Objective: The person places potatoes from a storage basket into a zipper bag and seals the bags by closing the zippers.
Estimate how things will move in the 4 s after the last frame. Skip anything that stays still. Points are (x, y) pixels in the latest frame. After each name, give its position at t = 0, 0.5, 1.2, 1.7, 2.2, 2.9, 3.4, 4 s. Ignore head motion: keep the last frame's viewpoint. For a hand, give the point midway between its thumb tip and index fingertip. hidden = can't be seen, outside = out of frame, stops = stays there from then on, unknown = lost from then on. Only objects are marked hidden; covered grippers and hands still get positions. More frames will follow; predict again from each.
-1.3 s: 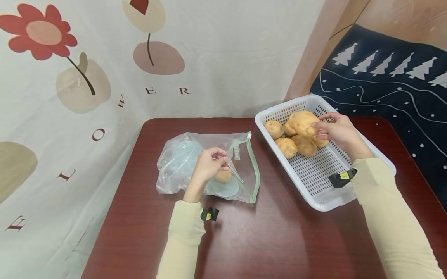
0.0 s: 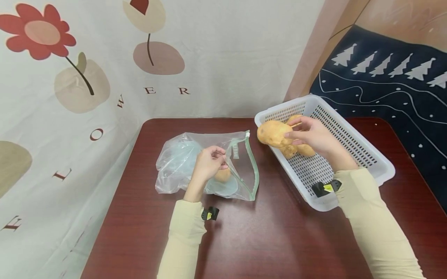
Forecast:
oval yellow potato: (276, 133) (255, 151) (247, 159) (242, 164) (238, 171) (234, 182) stops
right hand: (281, 131) (260, 148) (248, 155) (243, 158) (241, 166) (241, 166) (242, 160) (252, 147)

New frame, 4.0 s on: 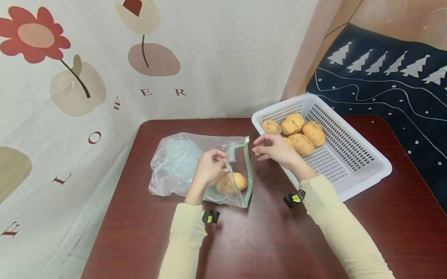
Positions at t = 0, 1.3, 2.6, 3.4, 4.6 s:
right hand: (249, 148) (288, 132) (284, 140) (283, 141) (290, 136)

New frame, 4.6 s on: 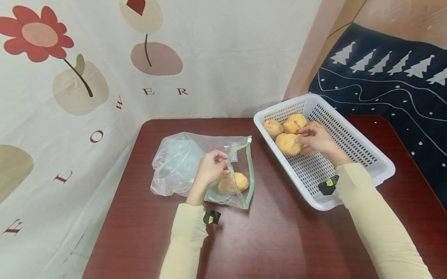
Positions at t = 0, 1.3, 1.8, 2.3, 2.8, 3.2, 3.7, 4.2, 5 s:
round yellow potato: (289, 144) (294, 133) (293, 130) (283, 132) (272, 141) (262, 150) (254, 158) (248, 162) (244, 161)
right hand: (292, 136) (300, 126) (298, 121) (290, 124) (276, 132) (265, 142) (255, 149) (249, 154) (244, 154)

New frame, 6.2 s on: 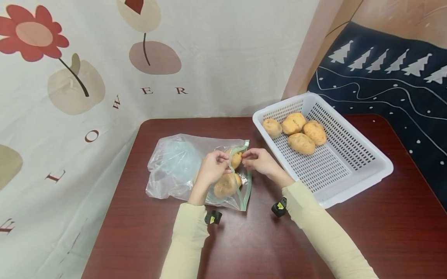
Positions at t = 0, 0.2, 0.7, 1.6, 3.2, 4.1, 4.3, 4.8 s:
right hand: (236, 160) (238, 159) (241, 154) (254, 136) (297, 131) (305, 133) (306, 134) (310, 138)

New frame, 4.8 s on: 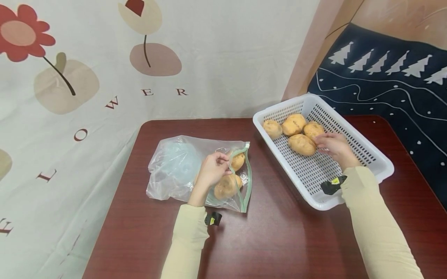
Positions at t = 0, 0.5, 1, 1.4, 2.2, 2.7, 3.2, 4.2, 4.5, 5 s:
long yellow potato: (302, 145) (302, 145) (302, 144) (300, 144) (293, 146) (292, 146) (294, 146) (299, 132) (295, 130) (282, 134)
right hand: (310, 139) (310, 142) (309, 143) (305, 144) (295, 145) (294, 144) (297, 143) (304, 128) (301, 124) (287, 129)

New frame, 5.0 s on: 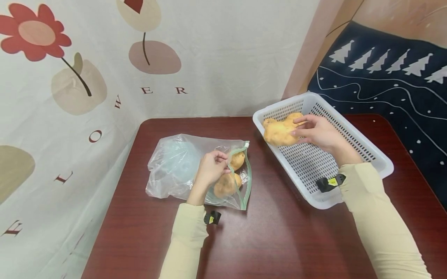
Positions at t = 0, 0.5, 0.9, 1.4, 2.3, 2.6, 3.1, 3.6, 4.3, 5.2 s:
long yellow potato: (281, 133) (267, 144) (256, 154) (248, 162) (242, 165) (242, 164) (240, 164) (238, 164) (235, 165) (232, 168)
right hand: (287, 128) (271, 137) (259, 149) (250, 157) (244, 161) (243, 161) (239, 161) (237, 161) (233, 162) (237, 166)

